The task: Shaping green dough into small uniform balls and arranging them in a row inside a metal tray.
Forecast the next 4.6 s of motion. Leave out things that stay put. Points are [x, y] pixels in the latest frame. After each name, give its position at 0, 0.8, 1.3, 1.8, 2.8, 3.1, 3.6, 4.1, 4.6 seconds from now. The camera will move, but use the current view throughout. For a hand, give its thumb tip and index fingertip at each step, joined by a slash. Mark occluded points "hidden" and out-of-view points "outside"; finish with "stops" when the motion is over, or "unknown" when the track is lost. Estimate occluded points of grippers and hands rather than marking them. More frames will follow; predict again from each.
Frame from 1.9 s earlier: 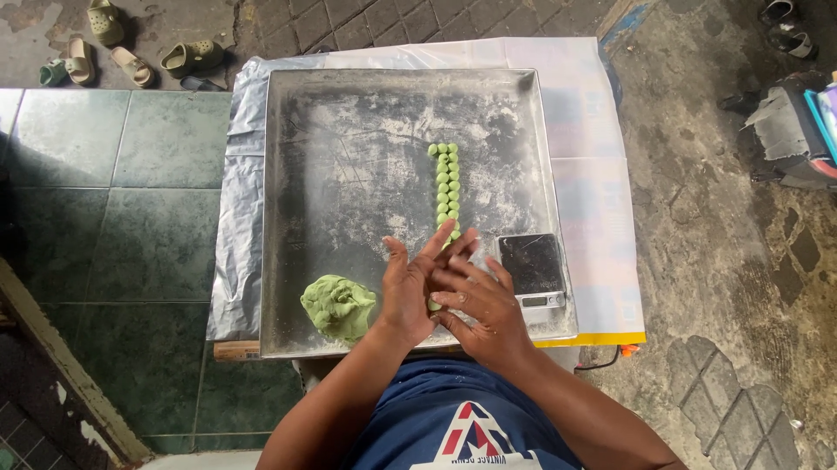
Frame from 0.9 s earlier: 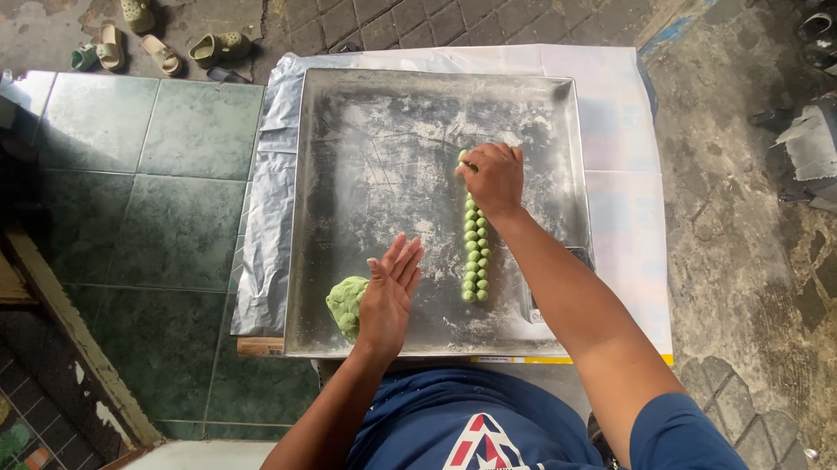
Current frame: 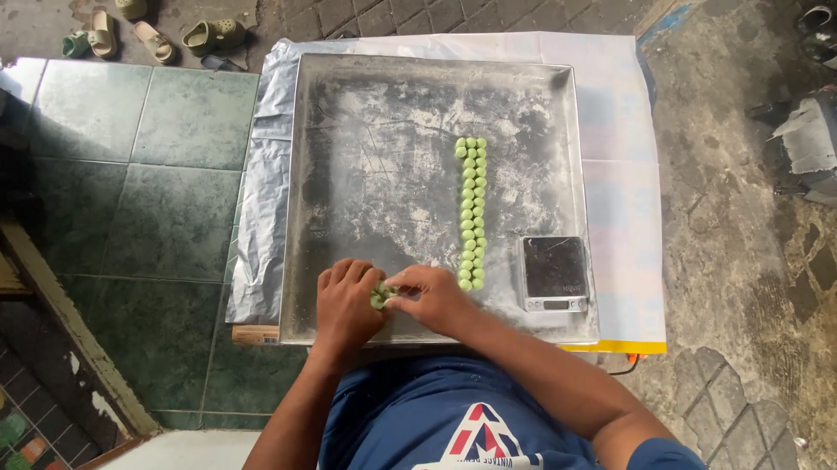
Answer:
small piece of green dough: [390, 292] [420, 315] [455, 290] [438, 281] [421, 276] [454, 264] [454, 285] [485, 276] [529, 279]
right hand: [387, 301]/[387, 285] [425, 324]/[417, 308] [457, 291]/[452, 274] [436, 285]/[431, 273] [418, 276]/[414, 273] [449, 263]/[453, 253] [460, 280]/[453, 273] [494, 271]/[491, 265] [527, 281]/[522, 268]

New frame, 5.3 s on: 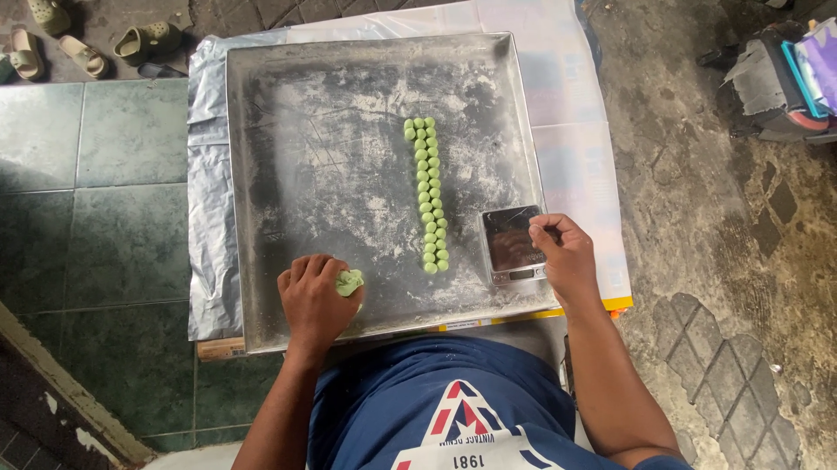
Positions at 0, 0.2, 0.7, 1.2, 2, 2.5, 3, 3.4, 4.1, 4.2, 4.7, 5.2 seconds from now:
small piece of green dough: [519, 252] [527, 252] [518, 259] [493, 261] [415, 273] [423, 298] hidden hidden hidden hidden hidden hidden
left hand: [356, 289]/[346, 271] [357, 289]/[346, 271] [361, 289]/[346, 270] [391, 286]/[370, 252] [418, 268]/[428, 263] [380, 258]/[448, 260] [413, 269]/[455, 258] [407, 283]/[469, 216] [373, 239]/[439, 244] [368, 248]/[417, 296] [384, 303]/[410, 241] [399, 249]/[460, 235]
right hand: [532, 231]/[534, 227] [534, 226]/[530, 221] [520, 266]/[519, 250] [496, 257]/[489, 250] [442, 289]/[438, 254] [424, 302]/[418, 288] [395, 344]/[391, 254] [412, 345]/[408, 232] [411, 362]/[377, 277] [417, 314]/[408, 235] [396, 337]/[384, 248] [392, 347]/[382, 245]

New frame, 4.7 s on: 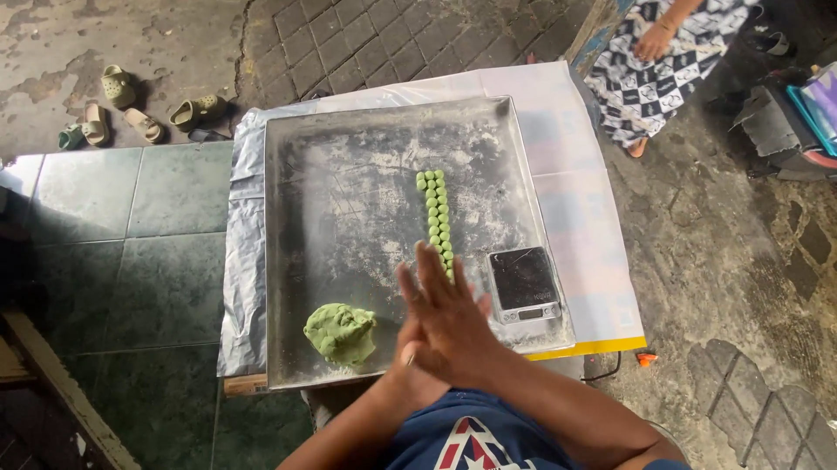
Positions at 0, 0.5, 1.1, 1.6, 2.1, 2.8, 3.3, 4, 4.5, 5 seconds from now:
left hand: [391, 335]/[416, 279] [408, 288]/[465, 276] [399, 288]/[476, 276] [385, 279]/[468, 270] [384, 276]/[465, 262] [403, 273]/[480, 269] [407, 390]/[403, 285] [382, 283]/[460, 268] stops
right hand: [401, 367]/[391, 285] [397, 376]/[390, 281] [396, 445]/[369, 341] [402, 428]/[378, 334] [408, 417]/[384, 327] [424, 384]/[415, 276] [416, 405]/[400, 313] [413, 422]/[388, 330] [417, 415]/[395, 324] [417, 409]/[391, 316]

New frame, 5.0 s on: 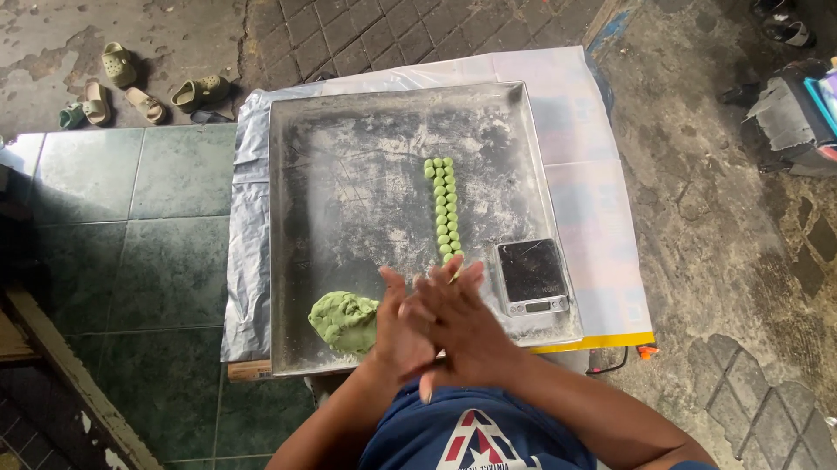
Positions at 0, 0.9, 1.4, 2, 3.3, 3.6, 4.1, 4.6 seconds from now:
left hand: [388, 271]/[467, 260] [381, 267]/[465, 259] [382, 266]/[464, 254] [408, 282]/[479, 272] [386, 274]/[472, 266] [426, 281]/[480, 271] [415, 290]/[480, 266] [408, 277]/[486, 266]
right hand: [422, 401]/[397, 307] [414, 413]/[385, 325] [414, 407]/[388, 313] [424, 366]/[414, 268] [429, 378]/[405, 304] [409, 393]/[391, 321] [407, 423]/[380, 332] [402, 429]/[369, 337]

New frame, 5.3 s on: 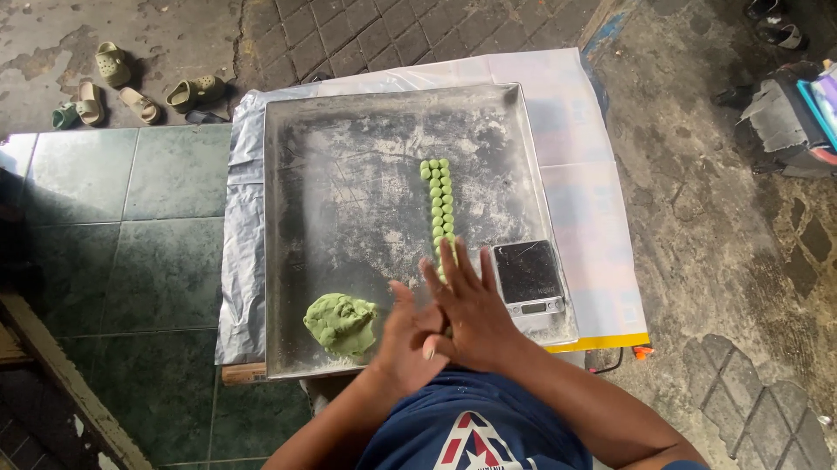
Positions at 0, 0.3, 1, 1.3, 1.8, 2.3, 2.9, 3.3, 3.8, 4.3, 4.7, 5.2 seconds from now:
left hand: [397, 285]/[475, 276] [401, 278]/[478, 273] [381, 303]/[441, 274] [392, 278]/[470, 263] [392, 310]/[446, 273] [380, 270]/[464, 253] [382, 276]/[468, 264] [379, 268]/[462, 254] [382, 268]/[460, 249] [384, 262]/[462, 250] [405, 271]/[479, 253] [413, 274]/[481, 258]
right hand: [420, 344]/[419, 268] [406, 433]/[374, 338] [409, 387]/[393, 301] [403, 434]/[370, 337] [405, 426]/[375, 332] [407, 420]/[378, 330] [413, 368]/[403, 281] [410, 407]/[387, 317] [410, 410]/[381, 320] [414, 392]/[396, 303] [406, 428]/[373, 329] [405, 423]/[380, 323]

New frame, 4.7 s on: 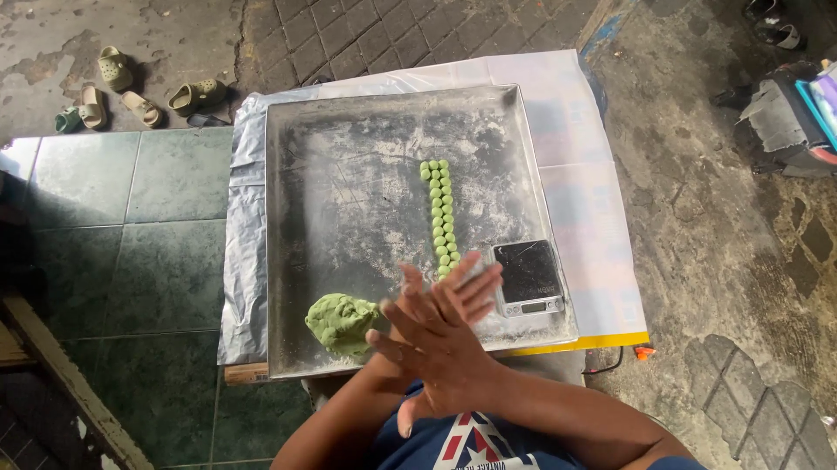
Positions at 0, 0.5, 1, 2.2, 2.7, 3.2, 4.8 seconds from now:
left hand: [405, 273]/[479, 255] [414, 276]/[481, 260] [404, 268]/[478, 255] [389, 269]/[473, 255] [390, 269]/[469, 254] [395, 293]/[461, 268] [393, 260]/[473, 253]
right hand: [407, 428]/[374, 330] [406, 423]/[381, 323] [409, 416]/[389, 309] [426, 383]/[412, 288] [422, 387]/[406, 288] [418, 399]/[398, 305] [410, 290]/[451, 254]

